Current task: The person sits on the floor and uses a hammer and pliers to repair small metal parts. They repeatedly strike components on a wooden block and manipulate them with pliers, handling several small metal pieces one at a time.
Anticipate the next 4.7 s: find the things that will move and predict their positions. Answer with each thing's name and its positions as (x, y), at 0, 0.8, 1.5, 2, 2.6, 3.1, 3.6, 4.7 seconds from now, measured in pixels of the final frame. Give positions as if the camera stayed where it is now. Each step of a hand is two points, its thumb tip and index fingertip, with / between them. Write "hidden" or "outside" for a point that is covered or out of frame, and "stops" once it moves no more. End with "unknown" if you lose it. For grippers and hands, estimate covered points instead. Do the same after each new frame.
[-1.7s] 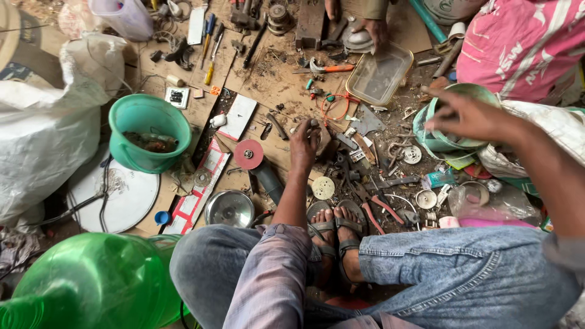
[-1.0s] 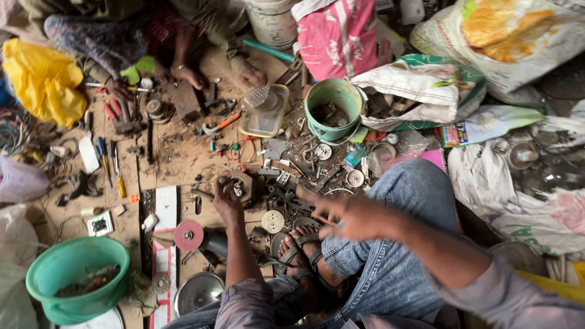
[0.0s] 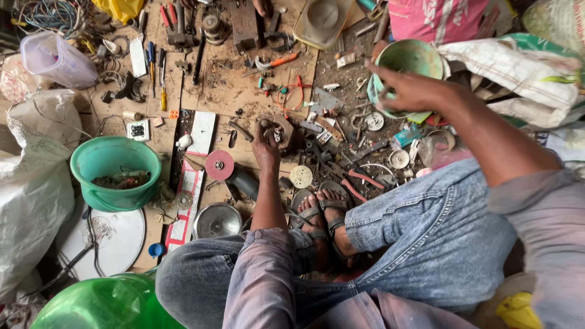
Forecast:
rusty steel punch: (265, 127) (270, 127) (275, 135) (268, 127) (268, 127) (268, 126) (272, 128) (264, 133)
left hand: (270, 132)/(261, 119) (273, 130)/(267, 121) (278, 137)/(271, 126) (273, 133)/(261, 120) (273, 131)/(264, 120) (273, 135)/(267, 120) (274, 133)/(269, 121) (270, 138)/(262, 127)
right hand: (380, 96)/(367, 55) (340, 201)/(333, 135) (332, 152)/(329, 72) (328, 103)/(309, 65) (327, 97)/(308, 58) (333, 157)/(319, 129) (337, 153)/(324, 124) (348, 140)/(381, 66)

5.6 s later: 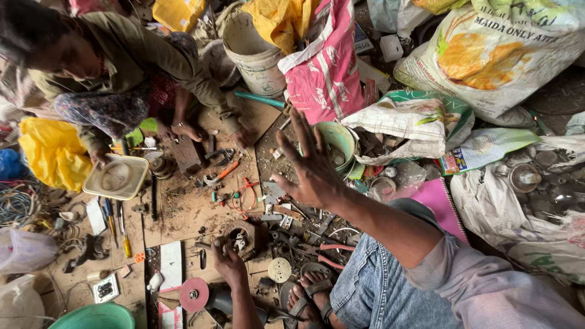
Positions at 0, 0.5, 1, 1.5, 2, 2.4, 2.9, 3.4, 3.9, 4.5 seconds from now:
dark-handled heavy hammer: hidden hidden hidden hidden hidden hidden hidden (183, 206) (204, 198) (236, 208)
rusty steel punch: (221, 244) (221, 245) (222, 241) (222, 238) (222, 234) (217, 236) (220, 232) (223, 233) (227, 233) (231, 233)
left hand: (226, 244)/(225, 239) (225, 246)/(224, 239) (229, 241)/(218, 230) (235, 244)/(226, 234) (227, 237)/(220, 228) (223, 239)/(216, 230) (225, 237)/(217, 228) (229, 237)/(221, 228) (230, 238)/(222, 229) (234, 237)/(225, 229)
right hand: (270, 178)/(281, 135) (277, 183)/(272, 131) (264, 212)/(250, 166) (187, 182)/(180, 157) (192, 170)/(197, 160) (200, 169)/(202, 158) (201, 170)/(206, 160) (208, 174)/(184, 182) (213, 199)/(217, 197) (257, 207)/(270, 203)

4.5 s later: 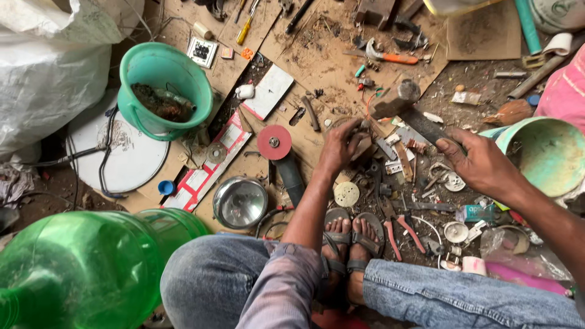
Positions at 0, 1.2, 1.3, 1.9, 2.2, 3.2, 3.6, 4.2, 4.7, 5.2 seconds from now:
dark-handled heavy hammer: (422, 123) (428, 122) (423, 127) (408, 161) (431, 177) stops
rusty steel punch: (362, 128) (325, 115) (335, 125) (362, 126) (413, 136) (381, 257) (381, 258) (380, 262) (380, 265) (388, 264)
small metal and ceramic part: (354, 139) (354, 139) (354, 139) (380, 145) (447, 142) (433, 281) (429, 281) (434, 281) (424, 275) (421, 276)
left hand: (361, 134)/(361, 119) (336, 116)/(329, 103) (350, 135)/(339, 120) (376, 130)/(372, 128) (435, 145)/(437, 134) (417, 281)/(426, 267) (414, 274)/(425, 262) (417, 287)/(427, 262) (425, 306)/(422, 261) (430, 307)/(428, 254)
right hand: (438, 142)/(442, 146) (441, 143)/(444, 139) (438, 146)/(445, 140) (424, 181)/(428, 169) (464, 160)/(461, 138) (438, 305)/(444, 263) (438, 307)/(443, 262) (441, 300)/(448, 262) (434, 297)/(431, 282) (432, 298)/(431, 284)

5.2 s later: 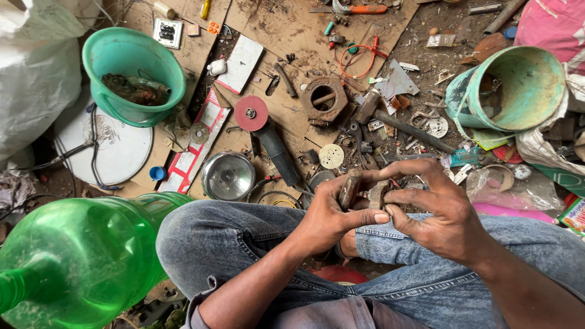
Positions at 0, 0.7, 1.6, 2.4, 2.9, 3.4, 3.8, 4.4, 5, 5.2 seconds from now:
dark-handled heavy hammer: (400, 125) (400, 125) (400, 125) (400, 125) (400, 125) (400, 125) (391, 118) (367, 98) (365, 128) (379, 126)
rusty steel punch: (349, 190) (351, 184) (396, 131) (503, 111) (563, 90) (337, 161) hidden hidden hidden hidden
small metal and ceramic part: (378, 195) (367, 180) (318, 151) (336, 135) (309, 130) (335, 100) (327, 101) (319, 105) hidden hidden
left hand: (386, 218)/(386, 177) (380, 193)/(365, 158) (324, 151)/(311, 127) (340, 132)/(336, 123) (307, 121)/(311, 121) (336, 110)/(331, 93) (332, 112)/(321, 95) (274, 108)/(268, 103) (280, 113)/(275, 107) (307, 111)/(302, 103)
right hand: (391, 214)/(387, 199) (375, 206)/(376, 178) (414, 156)/(410, 118) (505, 156)/(542, 91) (552, 149)/(552, 131) (348, 168)/(343, 159) (400, 143)/(408, 126) (379, 129)/(382, 126) (375, 145)/(382, 160) (388, 148)/(391, 162)

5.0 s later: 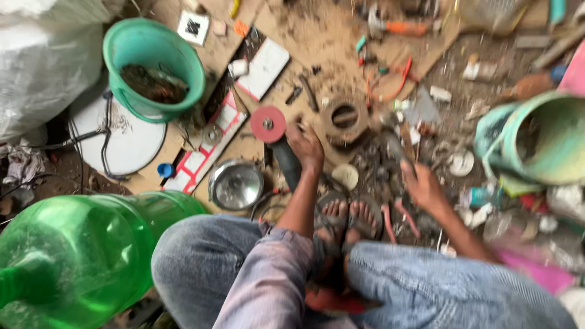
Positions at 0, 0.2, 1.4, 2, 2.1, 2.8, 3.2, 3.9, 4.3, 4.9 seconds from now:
dark-handled heavy hammer: (398, 151) (413, 152) (425, 153) (426, 155) (425, 155) (423, 156) (423, 155) (425, 153) (407, 128) (389, 151)
left hand: (308, 123)/(303, 115) (336, 123)/(332, 113) (334, 114)/(336, 112) (342, 112)/(350, 104) (339, 115)/(346, 106) (350, 118)/(351, 105) (351, 133)/(354, 117) (353, 135)/(345, 101) (290, 114)/(296, 117) (295, 122)/(291, 109)
right hand: (404, 168)/(409, 183) (418, 173)/(418, 187) (427, 173)/(437, 174) (427, 174)/(438, 174) (427, 175)/(437, 175) (426, 176)/(437, 175) (427, 175)/(437, 174) (429, 176)/(434, 187) (423, 163)/(420, 172) (400, 175)/(407, 185)

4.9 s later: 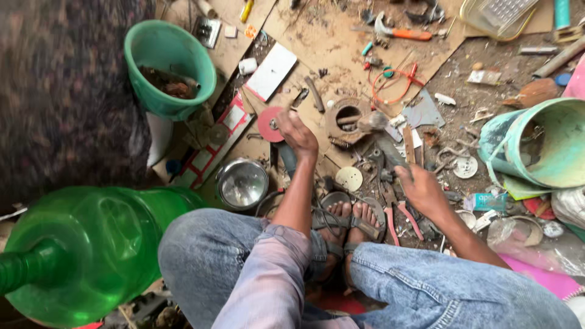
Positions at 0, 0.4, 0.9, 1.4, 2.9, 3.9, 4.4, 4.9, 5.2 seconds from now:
dark-handled heavy hammer: (388, 146) (430, 150) (434, 158) (426, 166) (435, 189) stops
small metal and ceramic part: hidden hidden hidden (369, 98) (423, 277) (416, 270) (416, 274) (415, 272) (412, 270)
left hand: (295, 117)/(291, 104) (345, 121)/(358, 111) (348, 116)/(351, 115) (367, 105)/(361, 95) (407, 299)/(421, 247) (401, 293)/(418, 246) (413, 294)/(428, 260) (409, 288)/(425, 258) (408, 287)/(422, 254)
right hand: (399, 170)/(406, 180) (434, 172)/(439, 184) (438, 180)/(444, 196) (428, 188)/(440, 190) (436, 289)/(454, 280) (430, 287)/(430, 271) (434, 296)/(428, 269) (430, 290)/(428, 270) (425, 288)/(426, 270)

